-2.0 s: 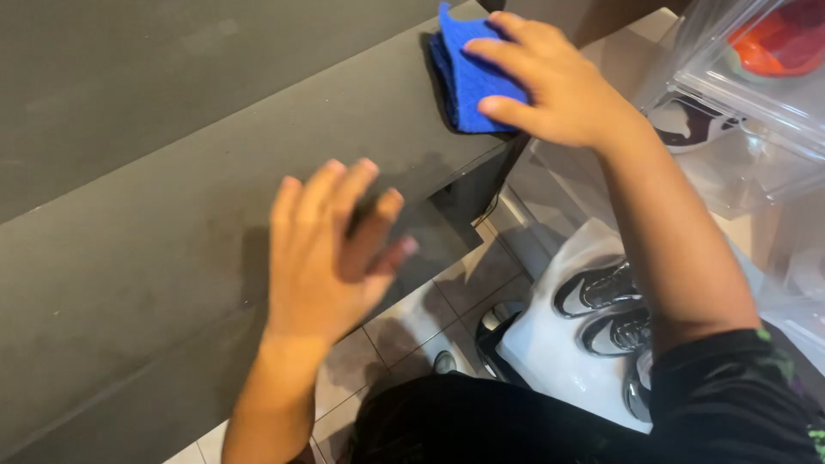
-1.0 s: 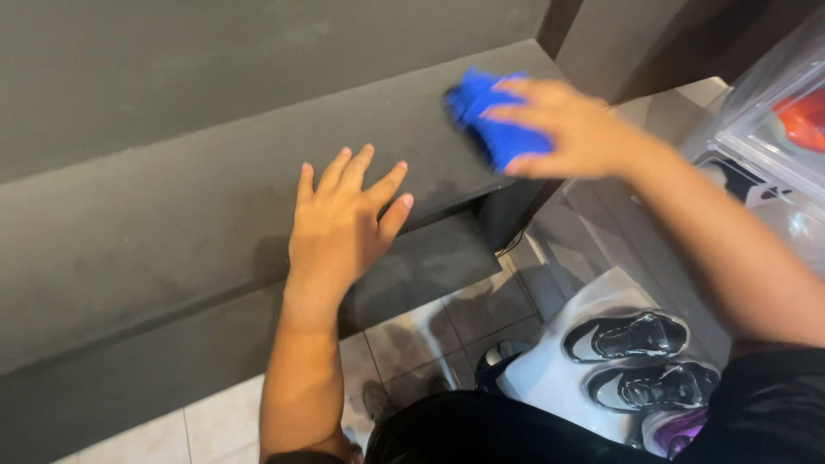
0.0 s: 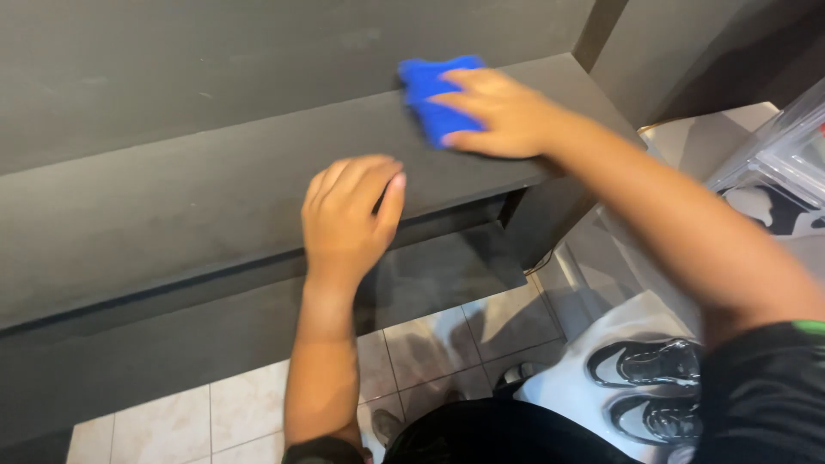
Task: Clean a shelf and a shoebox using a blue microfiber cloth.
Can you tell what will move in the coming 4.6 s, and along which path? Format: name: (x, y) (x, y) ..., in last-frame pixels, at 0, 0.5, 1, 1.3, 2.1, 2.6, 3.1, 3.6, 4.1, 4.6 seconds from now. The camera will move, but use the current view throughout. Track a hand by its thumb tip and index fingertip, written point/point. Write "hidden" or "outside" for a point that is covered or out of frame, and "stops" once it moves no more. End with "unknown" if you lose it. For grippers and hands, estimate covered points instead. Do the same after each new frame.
blue microfiber cloth: (445, 99) (336, 159) (419, 149) (227, 199) (209, 169) (343, 174) (314, 173) (128, 282) (273, 203) (10, 253)
left hand: (394, 177)/(398, 172) (294, 210)/(288, 199) (234, 260)/(215, 244) (219, 260)/(207, 260) (250, 286)/(220, 249) (273, 279)/(258, 253) (268, 283)/(264, 256) (41, 363)/(58, 328) outside/(28, 372) (27, 342)/(47, 341)
right hand: (451, 144)/(434, 102) (330, 212)/(318, 159) (403, 193)/(410, 151) (230, 258)/(214, 207) (224, 213)/(197, 169) (366, 216)/(328, 176) (353, 208)/(307, 180) (191, 305)/(126, 301) (307, 236)/(266, 210) (68, 287)/(1, 263)

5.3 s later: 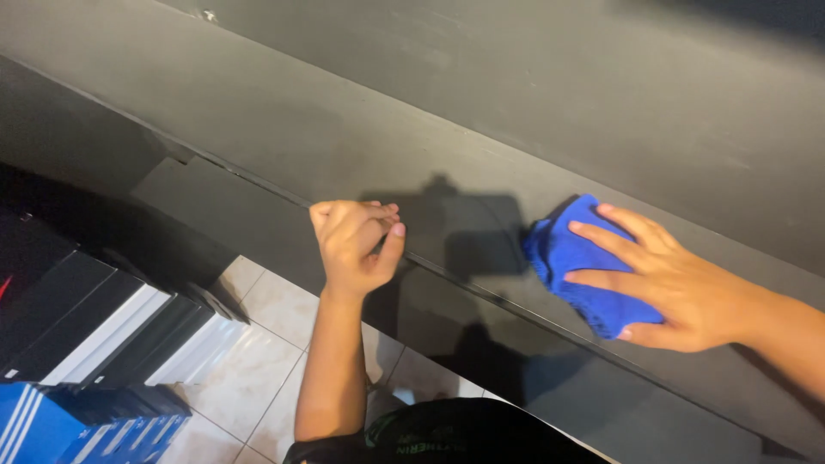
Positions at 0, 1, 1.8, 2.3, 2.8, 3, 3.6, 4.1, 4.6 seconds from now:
blue microfiber cloth: (596, 266) (431, 174) (428, 149) (338, 105) (343, 137) (240, 72) (264, 62) (201, 8) (212, 48)
left hand: (395, 220)/(393, 239) (279, 165)/(287, 150) (257, 133)/(254, 155) (264, 128)/(266, 159) (274, 159)/(266, 158) (226, 160)/(232, 150) (167, 107)/(160, 84) (248, 48)/outside (198, 83)/(224, 86)
right hand: (621, 335)/(572, 284) (439, 235)/(411, 194) (430, 203)/(413, 167) (356, 162)/(329, 111) (353, 192)/(334, 158) (266, 129)/(223, 79) (270, 112)/(256, 71) (223, 103)/(243, 31) (338, 231)/(361, 170)

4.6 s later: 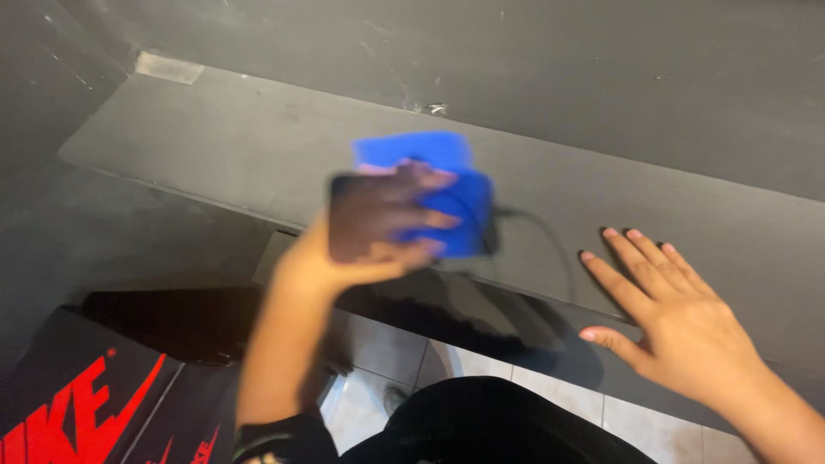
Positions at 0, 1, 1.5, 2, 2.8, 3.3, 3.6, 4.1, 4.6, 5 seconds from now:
blue microfiber cloth: (425, 193) (462, 161) (200, 120) (181, 127) (318, 97) (427, 113) (423, 108) (350, 107) (443, 151) (589, 206)
left hand: (431, 243)/(442, 228) (492, 224)/(505, 172) (251, 135)/(228, 97) (217, 136)/(196, 99) (365, 125)/(354, 92) (455, 134)/(441, 95) (454, 120)/(445, 112) (384, 135)/(385, 87) (446, 208)/(475, 166) (563, 274)/(607, 252)
right hand: (586, 337)/(589, 257) (560, 302)/(572, 222) (557, 291)/(572, 221) (582, 282)/(595, 220) (561, 275)/(575, 217) (565, 270)/(581, 212) (572, 267)/(589, 209) (590, 259)/(602, 203) (737, 287)/(751, 251) outside

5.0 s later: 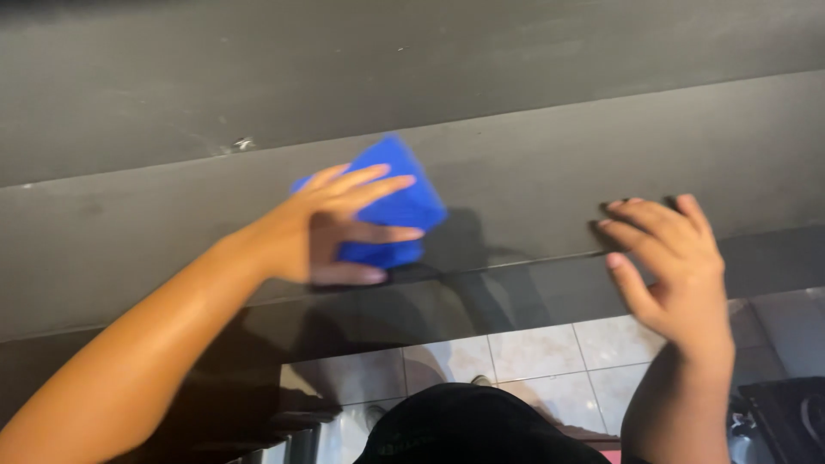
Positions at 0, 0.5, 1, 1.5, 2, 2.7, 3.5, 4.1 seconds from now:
blue microfiber cloth: (376, 204) (305, 251) (366, 212) (442, 187) (393, 247) (573, 249) (677, 159) (515, 246)
left hand: (377, 277)/(409, 241) (323, 319)/(343, 293) (374, 276)/(397, 236) (455, 238)/(483, 201) (408, 336)/(433, 284) (559, 335)/(617, 285) (686, 209)/(714, 188) (525, 293)/(561, 292)
right hand: (612, 249)/(602, 229) (648, 257)/(630, 249) (698, 234)/(677, 230) (716, 250)/(690, 249) (741, 296)/(709, 280) outside/(800, 298) outside/(824, 269) (802, 306)/(762, 294)

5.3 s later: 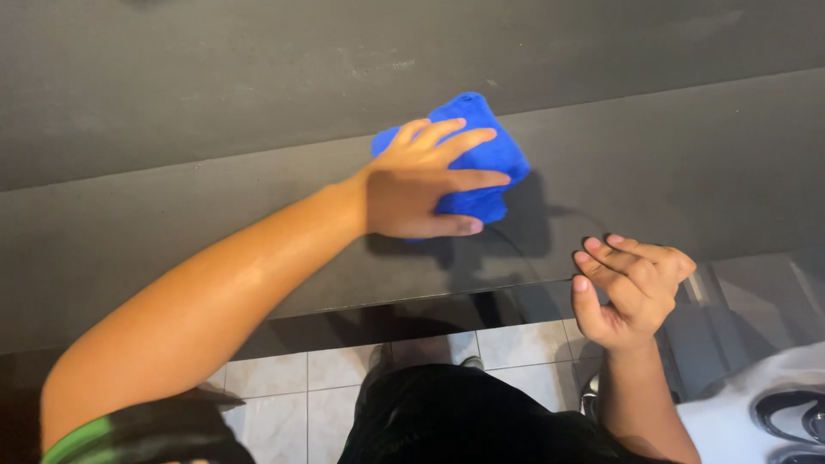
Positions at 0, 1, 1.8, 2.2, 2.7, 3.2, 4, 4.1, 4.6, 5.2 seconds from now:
blue microfiber cloth: (456, 164) (404, 200) (584, 157) (731, 91) (673, 131) (702, 163) outside outside outside (662, 307)
left hand: (469, 229)/(495, 184) (404, 242)/(452, 225) (602, 198)/(636, 169) (750, 137)/(777, 106) (697, 186)/(718, 141) (725, 225)/(746, 177) outside outside outside (644, 290)/(645, 265)
right hand: (583, 269)/(579, 266) (565, 270)/(567, 210) outside outside (822, 139)/outside outside outside outside outside (665, 312)/(663, 298)

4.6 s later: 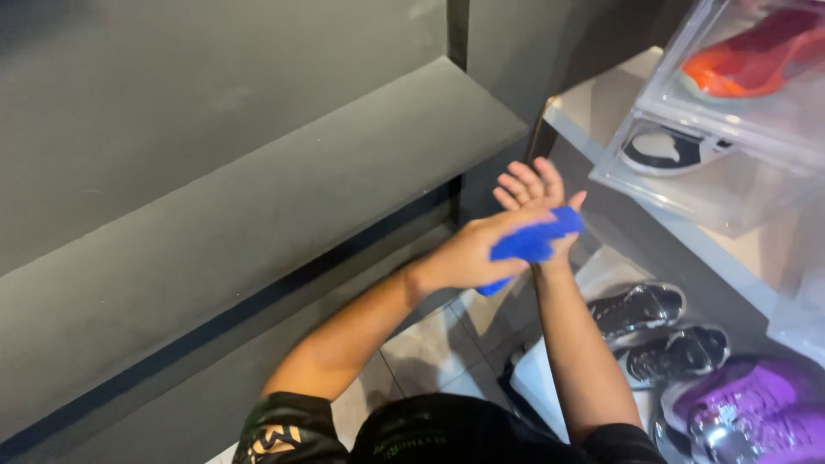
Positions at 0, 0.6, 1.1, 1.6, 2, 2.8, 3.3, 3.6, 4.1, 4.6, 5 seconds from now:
blue microfiber cloth: (531, 245) (465, 302) (449, 260) (459, 235) (441, 246) (433, 229) (441, 238) (381, 297) (381, 298) (441, 259) (341, 313)
left hand: (523, 265)/(549, 220) (446, 293)/(443, 272) (410, 316)/(393, 291) (410, 323)/(390, 289) (412, 323)/(391, 288) (413, 326)/(391, 291) (365, 362)/(345, 343) (360, 366)/(340, 345) (359, 366)/(349, 344) (350, 375)/(330, 358) (350, 381)/(330, 360)
right hand: (585, 196)/(540, 161) (465, 305)/(466, 294) (446, 283)/(446, 257) (447, 254)/(443, 231) (436, 269)/(428, 246) (415, 249)/(420, 224) (426, 264)/(424, 238) (384, 321)/(368, 300) (375, 325)/(366, 303) (427, 284)/(419, 261) (340, 341)/(323, 323)

